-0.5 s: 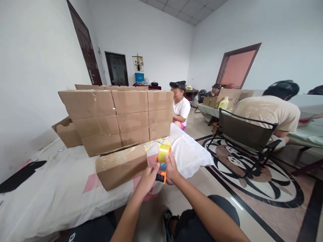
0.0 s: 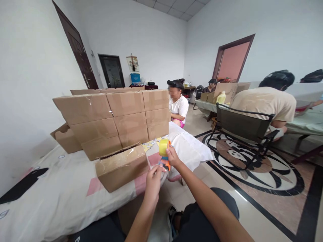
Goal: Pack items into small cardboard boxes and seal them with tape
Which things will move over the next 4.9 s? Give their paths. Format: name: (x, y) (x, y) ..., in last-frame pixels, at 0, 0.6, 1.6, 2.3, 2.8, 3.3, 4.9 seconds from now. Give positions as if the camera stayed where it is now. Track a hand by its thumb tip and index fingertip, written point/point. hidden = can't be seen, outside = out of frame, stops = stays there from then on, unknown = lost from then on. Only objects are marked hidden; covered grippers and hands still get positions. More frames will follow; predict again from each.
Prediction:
small taped cardboard box: (123, 167) (123, 167) (123, 167) (123, 167) (123, 167) (123, 160) (119, 156)
left hand: (161, 165)/(164, 173) (163, 169)/(165, 180) (161, 170)/(163, 181) (149, 164)/(152, 167) (146, 166)/(149, 167) (128, 160)/(119, 148) (129, 165)/(132, 158)
right hand: (167, 148)/(163, 153) (173, 140)/(166, 144) (170, 145)/(164, 150) unknown

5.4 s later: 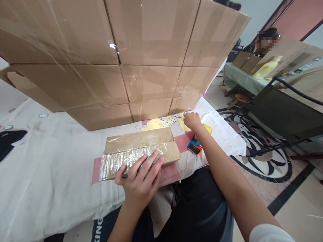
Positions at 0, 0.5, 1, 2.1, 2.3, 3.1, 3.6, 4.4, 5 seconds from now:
small taped cardboard box: (140, 152) (140, 152) (141, 153) (141, 153) (141, 153) (139, 147) (140, 147) (126, 151) (114, 149)
small white label sticker: hidden (192, 112) (196, 121) (177, 122) (175, 124) (167, 140) (167, 142) (155, 161) (149, 158)
left hand: (157, 166)/(162, 159) (157, 164)/(162, 158) (179, 149)/(187, 143) (176, 125)/(176, 125) (174, 127)/(174, 125) (124, 129)/(114, 130) (125, 130)/(116, 131) (153, 169)/(146, 159) (145, 161)/(134, 159)
right hand: (187, 120)/(183, 120) (194, 116)/(188, 112) (198, 124)/(197, 127) (181, 120)/(175, 120) (178, 128)/(172, 126) (168, 143)/(167, 146) (170, 146)/(165, 148) (164, 174)/(153, 164) (154, 162)/(148, 158)

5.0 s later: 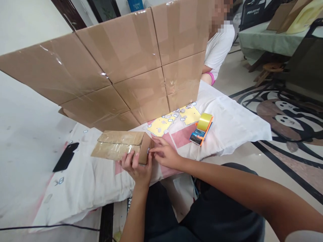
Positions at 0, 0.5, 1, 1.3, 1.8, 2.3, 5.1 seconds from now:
small taped cardboard box: (123, 147) (119, 148) (119, 155) (121, 150) (272, 91) (230, 92) (213, 85)
small white label sticker: (149, 151) (146, 156) (144, 161) (157, 162) hidden hidden (217, 92)
left hand: (147, 154)/(137, 152) (145, 155)/(136, 159) (142, 165)/(128, 171) (155, 163)/(146, 184) (277, 121)/(310, 108) (239, 102)/(242, 99) (77, 111)/(67, 111)
right hand: (154, 154)/(148, 152) (146, 152)/(150, 145) (144, 161)/(148, 153) (160, 159)/(162, 149) (280, 121)/(283, 117) (240, 112)/(241, 108) (81, 116)/(88, 111)

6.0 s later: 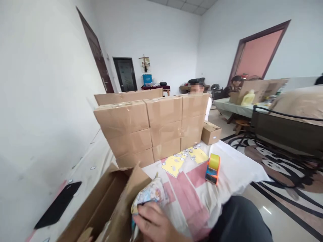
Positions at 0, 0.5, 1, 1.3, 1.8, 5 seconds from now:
small cardboard box with loose flaps: (102, 164) (158, 178) (155, 185) (159, 190) hidden (170, 200)
colorful printed packet: (149, 200) (181, 197) (184, 207) (190, 222) (158, 193) hidden
right hand: (139, 231)/(130, 213) (195, 203)/(181, 185) (191, 222)/(183, 196) (200, 234)/(193, 217) (175, 208)/(170, 184) unknown

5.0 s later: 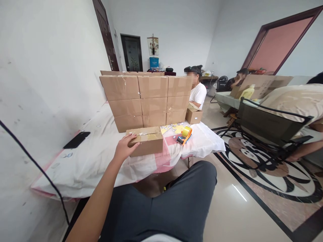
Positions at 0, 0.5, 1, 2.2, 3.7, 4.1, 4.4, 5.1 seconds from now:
orange tape dispenser with yellow roll: (185, 136) (185, 136) hidden (179, 148) (182, 140) (182, 141) (181, 142) (180, 145)

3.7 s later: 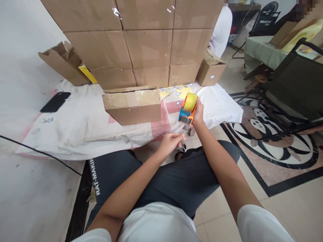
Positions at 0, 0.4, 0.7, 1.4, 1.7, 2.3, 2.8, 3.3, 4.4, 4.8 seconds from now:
orange tape dispenser with yellow roll: (188, 109) (188, 110) (187, 111) (185, 115) (187, 115) (187, 117) (191, 114) (195, 113) (192, 115) hidden
left hand: (185, 133)/(185, 140) (183, 132)/(184, 140) (183, 130)/(181, 141) (183, 129)/(178, 142) (184, 128)/(178, 141) (184, 129)/(178, 142) (183, 130)/(180, 141) (185, 133)/(183, 130) (184, 135)/(188, 126) (181, 137)/(188, 127)
right hand: (199, 96)/(189, 101) (201, 95)/(189, 101) (199, 97)/(189, 100) (196, 99)/(184, 103) (197, 101)/(187, 104) (196, 103)/(188, 106) (203, 100)/(193, 103) (209, 99)/(199, 101) (203, 101)/(193, 103) unknown

